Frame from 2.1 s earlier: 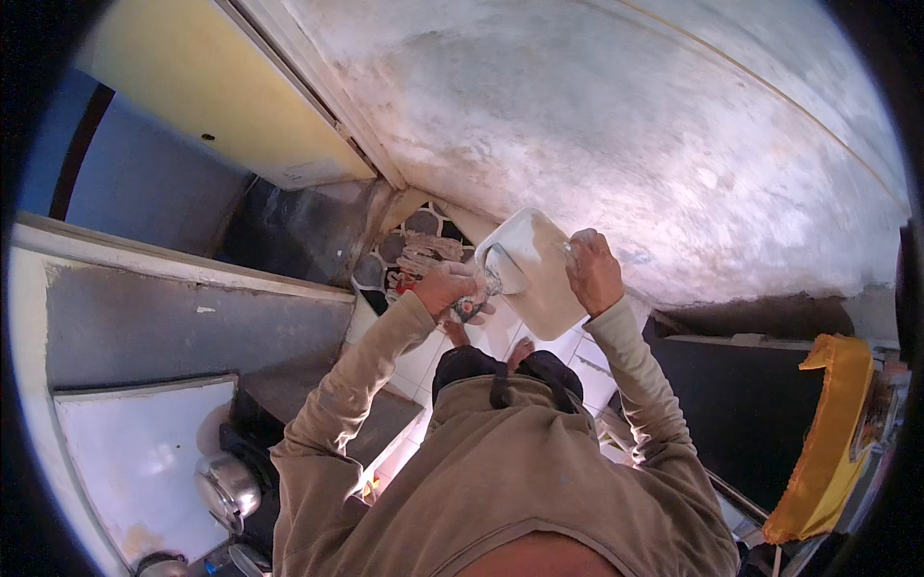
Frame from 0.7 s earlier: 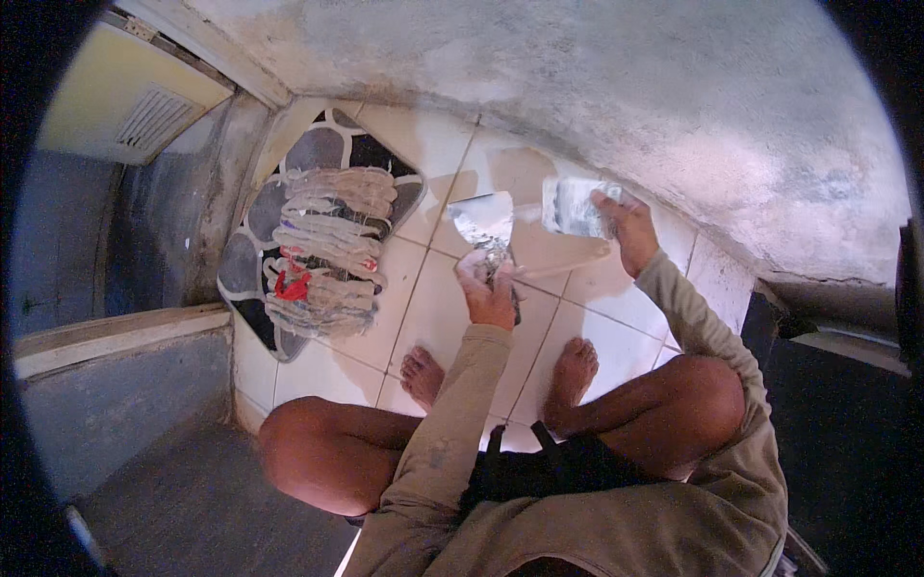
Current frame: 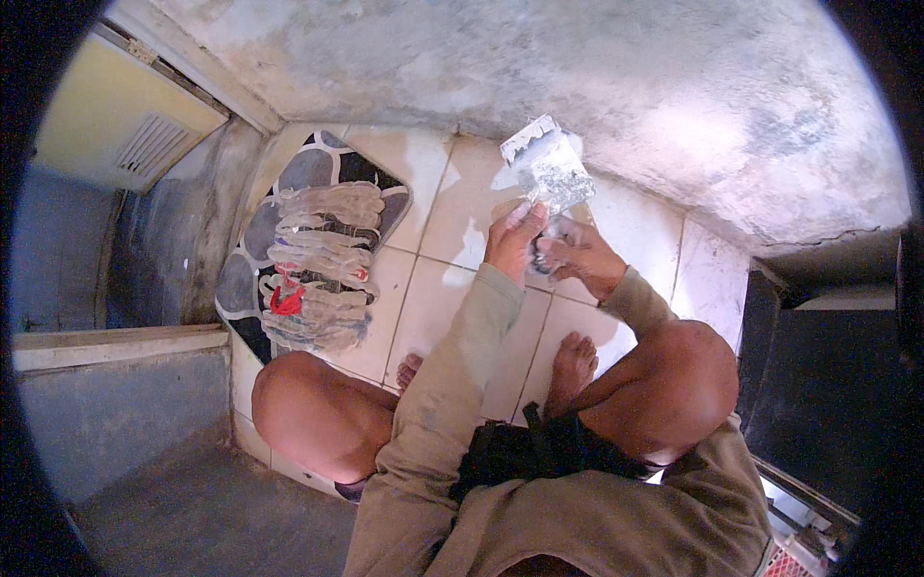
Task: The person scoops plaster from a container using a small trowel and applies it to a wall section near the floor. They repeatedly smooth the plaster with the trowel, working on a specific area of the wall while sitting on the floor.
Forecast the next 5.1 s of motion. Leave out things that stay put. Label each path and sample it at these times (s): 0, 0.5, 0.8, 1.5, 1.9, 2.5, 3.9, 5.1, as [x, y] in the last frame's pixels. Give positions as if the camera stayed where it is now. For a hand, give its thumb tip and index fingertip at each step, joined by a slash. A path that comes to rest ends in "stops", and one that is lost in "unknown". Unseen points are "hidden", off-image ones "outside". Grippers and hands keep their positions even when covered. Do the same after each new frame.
beige plastic plaster container: [570, 219] [533, 221] [529, 213] [550, 206] [540, 214] [534, 216] [542, 215] [574, 225]
wide putty knife with dark handle: [552, 202] [539, 203] [524, 224] [503, 220] [530, 226] [570, 235] [570, 235] [588, 231]
flat rectangular metal scraper: [537, 153] [471, 166] [481, 170] [472, 179] [478, 176] [479, 174] [489, 187] [443, 175]
left hand: [533, 207]/[542, 213] [472, 192]/[461, 192] [484, 197]/[478, 198] [471, 202]/[477, 199] [477, 201]/[479, 198] [481, 198]/[477, 200] [485, 209]/[482, 209] [444, 201]/[441, 191]
right hand: [548, 237]/[538, 235] [565, 208]/[562, 206] [544, 241]/[547, 238] [523, 240]/[524, 240] [579, 249]/[581, 247] [594, 249]/[588, 242] [589, 236]/[593, 237] [637, 235]/[628, 244]

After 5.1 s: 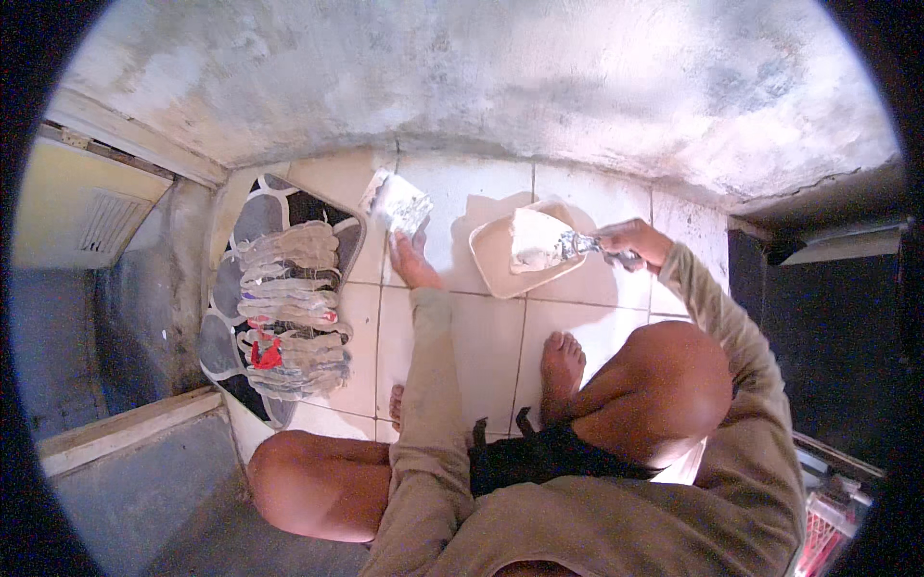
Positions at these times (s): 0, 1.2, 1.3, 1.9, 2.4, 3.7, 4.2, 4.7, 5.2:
wide putty knife with dark handle: [556, 244] [495, 176] [493, 175] [502, 189] [522, 215] [491, 237] [488, 257] [461, 243] [377, 207]
flat rectangular metal scraper: [397, 203] [602, 167] [612, 163] [588, 195] [587, 190] [564, 198] [547, 191] [582, 137] [434, 141]
left hand: [403, 233]/[399, 219] [517, 231]/[511, 223] [509, 233]/[501, 224] [498, 251]/[477, 228] [501, 258]/[496, 230] [485, 265]/[474, 245] [472, 302]/[480, 284] [447, 297]/[452, 279] [380, 248]/[396, 248]
right hand: [607, 242]/[599, 250] [609, 194]/[598, 176] [618, 192]/[607, 174] [604, 196]/[588, 181] [599, 192]/[584, 178] [589, 198]/[573, 190] [585, 205]/[559, 185] [596, 158]/[586, 141] [503, 162]/[435, 145]

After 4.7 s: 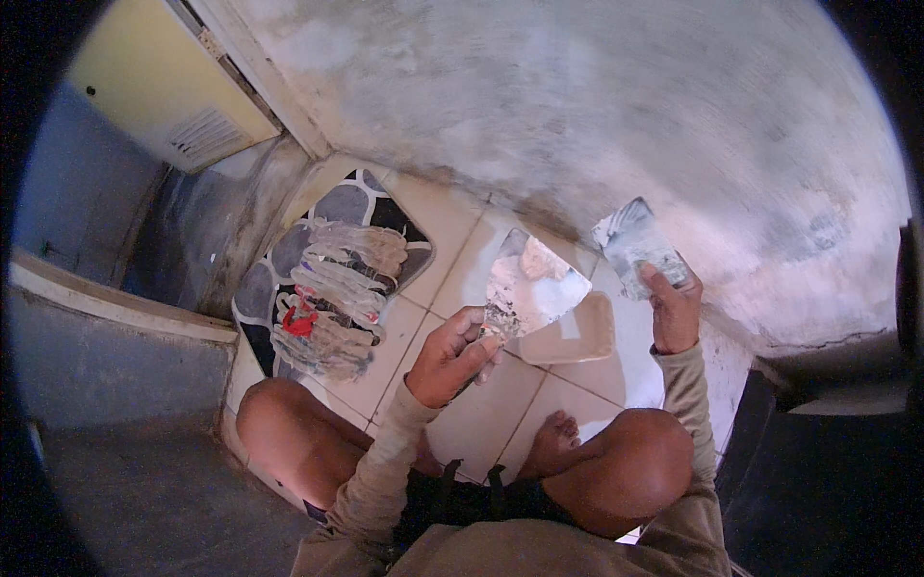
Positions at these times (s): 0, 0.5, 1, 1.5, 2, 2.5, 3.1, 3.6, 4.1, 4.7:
wide putty knife with dark handle: [517, 300] [466, 246] [196, 254] [203, 271] [109, 261] [174, 247] [208, 255] [206, 261] [209, 260] [200, 257]
flat rectangular metal scraper: [641, 248] [530, 215] [456, 142] [289, 11] [300, 33] [292, 11] outside [266, 17] [259, 7] outside
left hand: [490, 337]/[498, 326] [457, 278]/[467, 283] [192, 292]/[215, 287] [202, 294]/[219, 290] [109, 288]/[124, 283] [169, 283]/[184, 279] [204, 286]/[213, 286] [206, 291]/[216, 285] [205, 298]/[212, 291] [197, 295]/[205, 293]
right hand: [646, 269]/[643, 252] [574, 250]/[530, 219] [460, 146]/[462, 125] [294, 8]/[298, 7] [307, 32]/[308, 26] [297, 15]/[300, 11] outside [273, 16]/[264, 3] [263, 21]/[273, 7] outside

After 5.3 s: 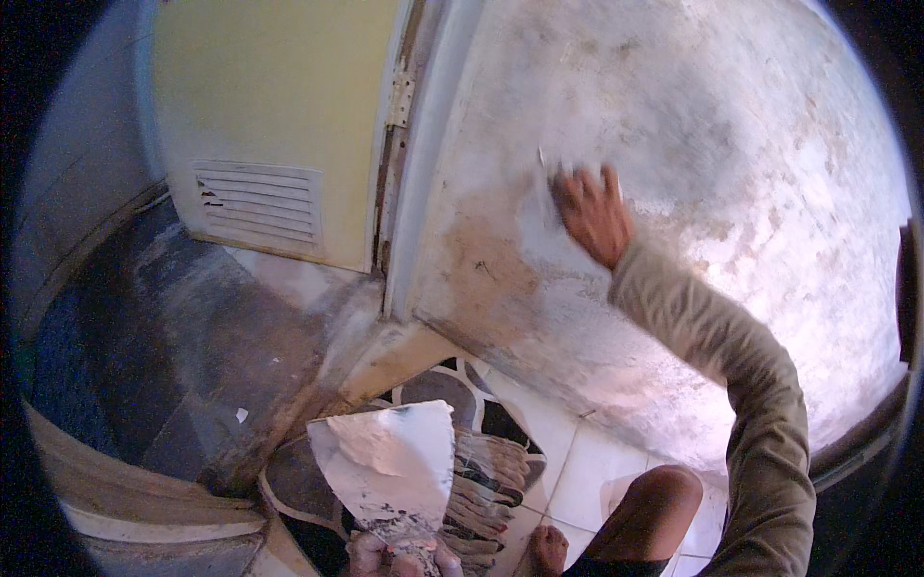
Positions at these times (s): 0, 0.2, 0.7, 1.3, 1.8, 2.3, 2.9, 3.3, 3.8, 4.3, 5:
wide putty knife with dark handle: [391, 483] [401, 484] [386, 490] [385, 486] [372, 486] [377, 489] [381, 508] [383, 505] [373, 502] [376, 503] [370, 511]
flat rectangular metal scraper: [563, 195] [543, 159] [601, 209] [503, 276] [495, 283] [501, 286] [520, 269] [561, 190] [711, 284] [610, 223] [525, 280]
left hand: [410, 565]/[418, 534] [401, 563]/[410, 537] [402, 572]/[400, 543] [407, 570]/[411, 545] [394, 567]/[392, 543] [401, 572]/[399, 544] outside/[410, 555] outside/[414, 555] outside/[401, 554] outside/[402, 561] outside/[403, 557]
right hand: [570, 209]/[557, 184] [553, 184]/[545, 164] [602, 225]/[591, 201] [514, 301]/[505, 283] [498, 306]/[490, 286] [495, 312]/[487, 287] [521, 303]/[523, 291] [559, 224]/[550, 203] [720, 297]/[708, 265] [616, 249]/[620, 213] [522, 287]/[522, 264]

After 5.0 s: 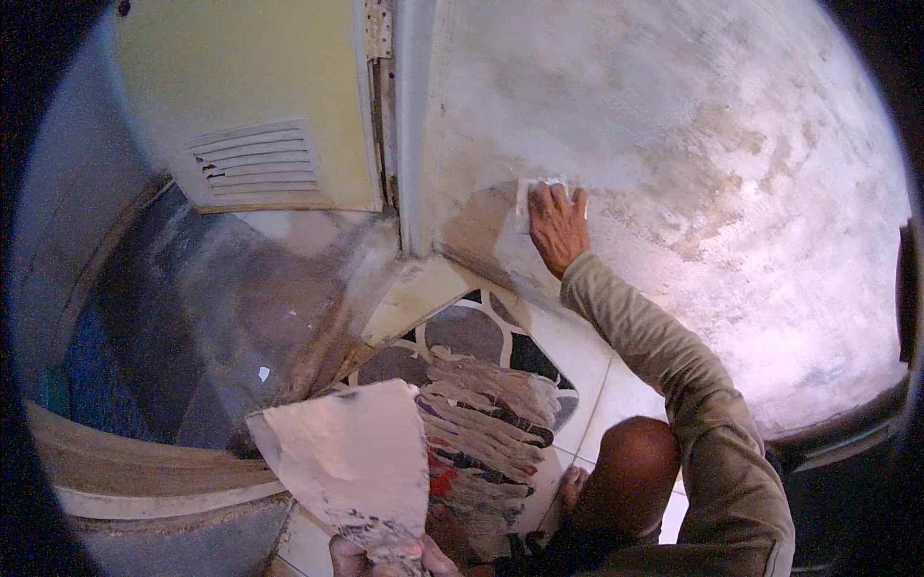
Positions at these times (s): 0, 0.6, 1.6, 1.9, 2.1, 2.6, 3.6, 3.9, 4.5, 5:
wide putty knife with dark handle: [354, 473] [354, 469] [481, 366] [504, 362] [479, 367] [405, 449] [395, 453] [388, 442] [461, 382] [502, 383]
flat rectangular metal scraper: [540, 203] [633, 238] [598, 292] [578, 334] [580, 352] [682, 256] [679, 284] [672, 254] [606, 312] [613, 304]
left hand: [377, 562]/[390, 521] [374, 544]/[387, 517] [484, 433]/[472, 415] [515, 423]/[504, 411] [502, 431]/[477, 419] [429, 537]/[421, 506] [420, 550]/[416, 514] [427, 556]/[396, 503] [476, 460]/[460, 438] [478, 456]/[477, 404]
right hand: [538, 211]/[536, 186] [635, 264]/[625, 229] [596, 317]/[584, 280] [595, 366]/[567, 339] [605, 359]/[588, 335] [686, 277]/[688, 240] [686, 299]/[693, 265] [669, 278]/[682, 243] [610, 325]/[597, 314] [642, 319]/[615, 308]

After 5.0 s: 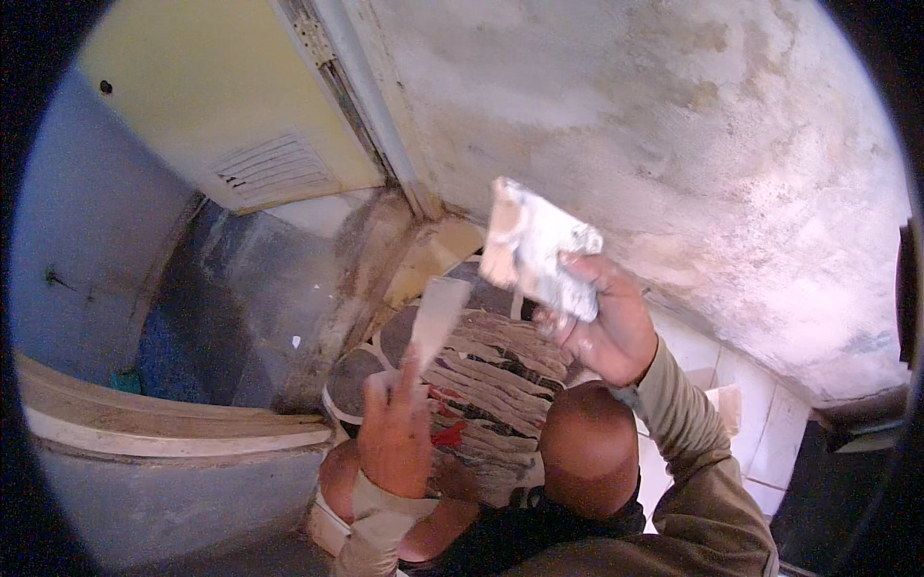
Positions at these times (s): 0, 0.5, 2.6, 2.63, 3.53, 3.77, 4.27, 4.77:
wide putty knife with dark handle: [432, 332] [323, 360] [313, 382] [317, 380] [287, 382] [287, 383] [297, 382] [285, 393]
flat rectangular metal scraper: [540, 248] [523, 190] [699, 166] [697, 160] [509, 147] [572, 142] [759, 183] [716, 195]
left hand: [412, 399]/[401, 350] [347, 426]/[364, 413] [338, 470]/[350, 436] [341, 473]/[350, 434] [333, 482]/[325, 456] [323, 471]/[334, 446] [327, 470]/[328, 435] [325, 482]/[307, 440]
right hand: [577, 262]/[548, 252] [541, 205]/[525, 185] [708, 196]/[703, 148] [707, 188]/[708, 138] [508, 186]/[496, 170] [605, 173]/[593, 160] [782, 232]/[751, 212] [693, 210]/[734, 181]

